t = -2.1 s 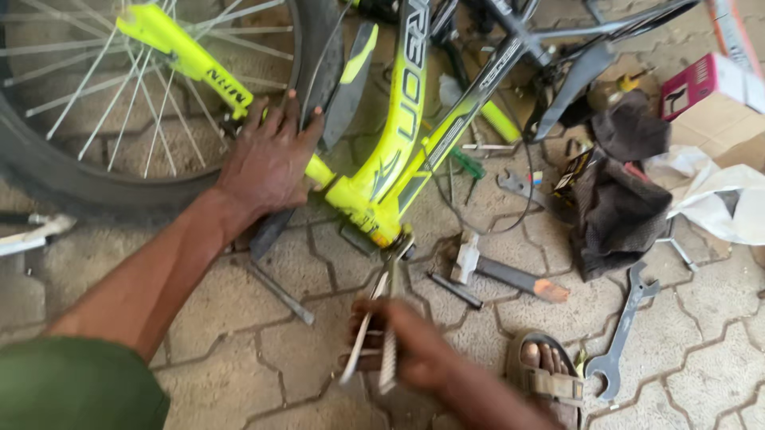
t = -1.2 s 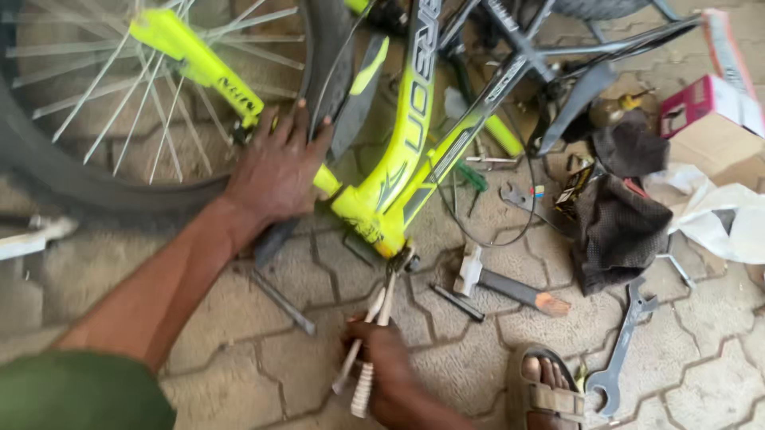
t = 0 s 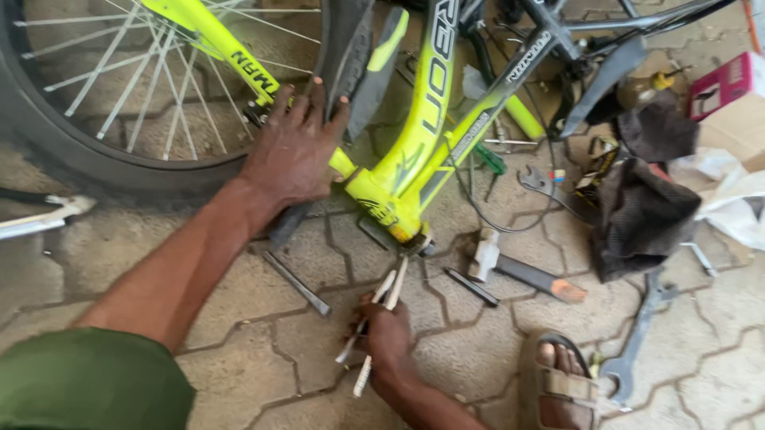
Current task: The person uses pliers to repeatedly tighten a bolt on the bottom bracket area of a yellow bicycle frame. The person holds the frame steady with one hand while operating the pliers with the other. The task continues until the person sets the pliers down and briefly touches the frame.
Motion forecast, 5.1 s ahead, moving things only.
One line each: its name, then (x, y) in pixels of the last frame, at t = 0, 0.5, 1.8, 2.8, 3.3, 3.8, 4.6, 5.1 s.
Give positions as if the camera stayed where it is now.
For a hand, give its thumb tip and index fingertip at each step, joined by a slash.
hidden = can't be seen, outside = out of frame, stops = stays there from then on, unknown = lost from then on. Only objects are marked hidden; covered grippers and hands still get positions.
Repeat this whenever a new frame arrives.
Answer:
silver slip-joint pliers: (390, 296) (448, 262) (456, 238) (415, 267) (456, 227) (461, 226) (499, 194) (441, 247)
left hand: (331, 184)/(341, 99) (335, 136)/(337, 14) (301, 85)/outside (313, 51)/outside (274, 50)/outside (284, 28)/outside (268, 24)/outside (286, 44)/outside
right hand: (362, 307)/(361, 302) (417, 278)/(418, 288) (415, 248)/(412, 265) (378, 275)/(375, 266) (430, 234)/(418, 263) (440, 252)/(414, 281) (472, 213)/(463, 262) (417, 243)/(399, 287)

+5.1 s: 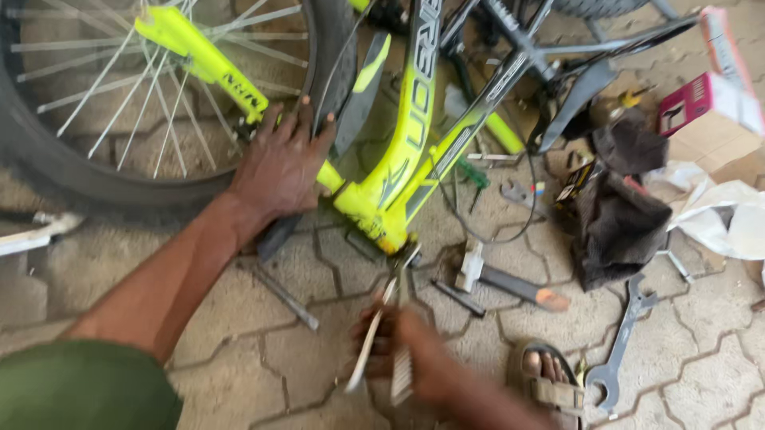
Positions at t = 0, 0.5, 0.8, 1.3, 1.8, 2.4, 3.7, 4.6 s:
silver slip-joint pliers: (394, 301) (369, 335) (393, 332) (409, 319) (408, 309) (409, 301) (384, 313) (388, 309)
left hand: (323, 198)/(326, 117) (323, 199)/(327, 122) (320, 203)/(328, 128) (329, 212)/(332, 132) (323, 209)/(329, 125) (321, 200)/(326, 116) (323, 195)/(336, 108) (327, 194)/(334, 106)
right hand: (382, 298)/(372, 320) (355, 345)/(343, 349) (381, 345)/(370, 352) (405, 314)/(388, 327) (404, 310)/(390, 318) (403, 299)/(387, 310) (364, 305)/(356, 325) (367, 300)/(352, 325)

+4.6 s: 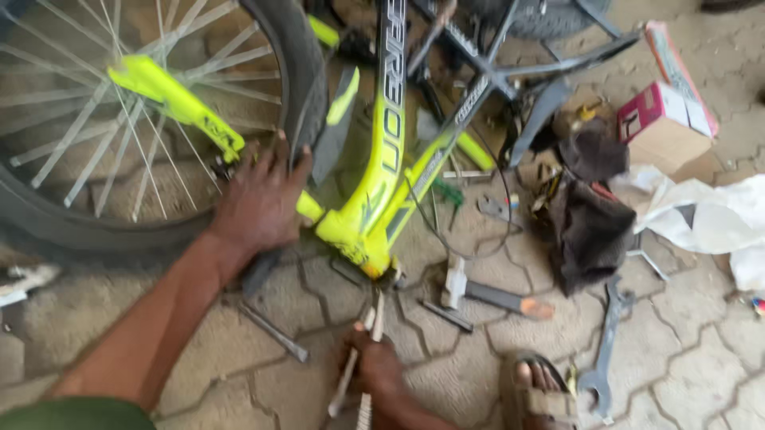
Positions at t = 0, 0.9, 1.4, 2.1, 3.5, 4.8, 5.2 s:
silver slip-joint pliers: (375, 325) (406, 309) (376, 325) (375, 331) (389, 326) (417, 305) (388, 328)
right hand: (355, 319)/(343, 344) (397, 306)/(388, 336) (357, 323)/(346, 340) (353, 326)/(346, 343) (370, 319)/(360, 344) (406, 305)/(403, 334) (372, 321)/(358, 347)

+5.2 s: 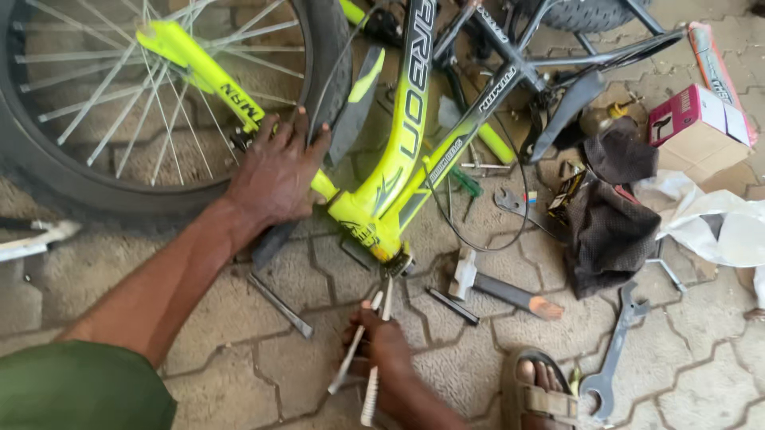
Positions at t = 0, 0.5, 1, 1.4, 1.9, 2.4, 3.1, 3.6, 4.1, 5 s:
silver slip-joint pliers: (382, 308) (388, 313) (410, 290) (382, 313) (388, 309) (408, 294) (410, 294) (375, 311) (392, 305) (379, 314)
left hand: (319, 207)/(322, 127) (316, 215)/(322, 134) (316, 211)/(321, 135) (316, 214)/(325, 137) (313, 211)/(323, 134) (317, 211)/(325, 136) (323, 211)/(326, 135) (319, 213)/(325, 142) (314, 212)/(324, 143) (316, 217)/(328, 148)
right hand: (368, 300)/(353, 323) (365, 311)/(361, 327) (402, 289)/(396, 318) (362, 307)/(353, 326) (366, 302)/(362, 318) (399, 297)/(395, 317) (395, 295)/(387, 319) (354, 307)/(348, 324) (375, 309)/(374, 313) (359, 309)/(351, 329)

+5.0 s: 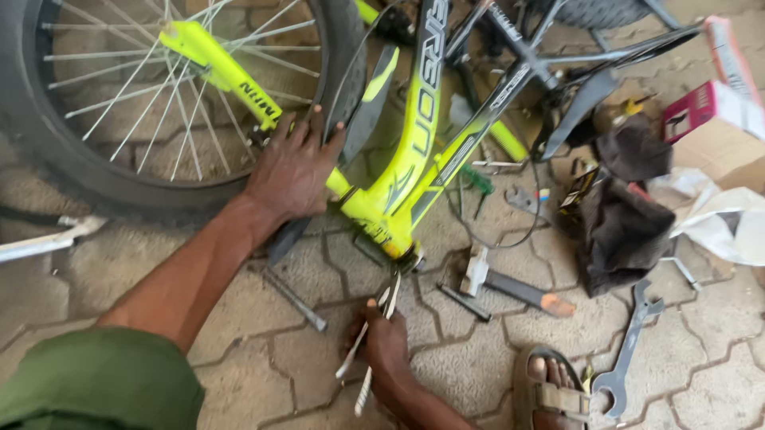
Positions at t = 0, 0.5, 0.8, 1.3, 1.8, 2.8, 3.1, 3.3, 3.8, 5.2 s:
silver slip-joint pliers: (388, 305) (406, 301) (402, 304) (394, 311) (426, 291) (394, 313) (420, 300) (425, 296) (417, 303) (414, 311)
left hand: (323, 201)/(335, 128) (325, 202)/(336, 127) (333, 201)/(340, 126) (332, 210)/(339, 132) (334, 208)/(337, 135) (334, 210)/(340, 134) (335, 212)/(340, 137) (332, 212)/(340, 137) stops
right hand: (368, 299)/(359, 320) (385, 296)/(385, 308) (390, 301)/(376, 323) (375, 301)/(369, 316) (417, 289)/(413, 316) (375, 308)/(371, 323) (413, 288)/(402, 318) (416, 297)/(413, 315) (409, 298)/(400, 322) (404, 300)/(397, 324)

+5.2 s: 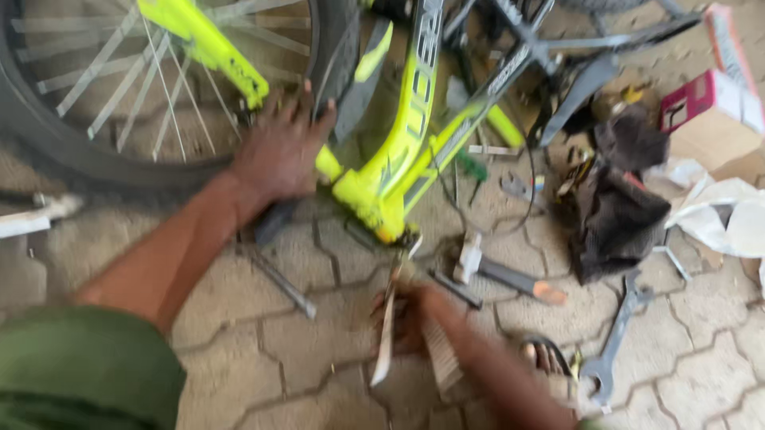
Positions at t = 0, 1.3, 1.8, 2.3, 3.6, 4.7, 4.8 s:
silver slip-joint pliers: (404, 287) (385, 296) (392, 297) (416, 277) (418, 277) (379, 303) (389, 305)
left hand: (315, 185)/(327, 105) (321, 192)/(330, 114) (323, 194)/(330, 116) (316, 195)/(331, 119) (325, 201)/(332, 126) (327, 209)/(332, 138) (325, 210)/(331, 138)
right hand: (394, 275)/(386, 300) (367, 287)/(357, 311) (375, 292)/(372, 308) (409, 270)/(404, 297) (412, 276)/(409, 304) (362, 300)/(355, 319) (376, 295)/(367, 319)

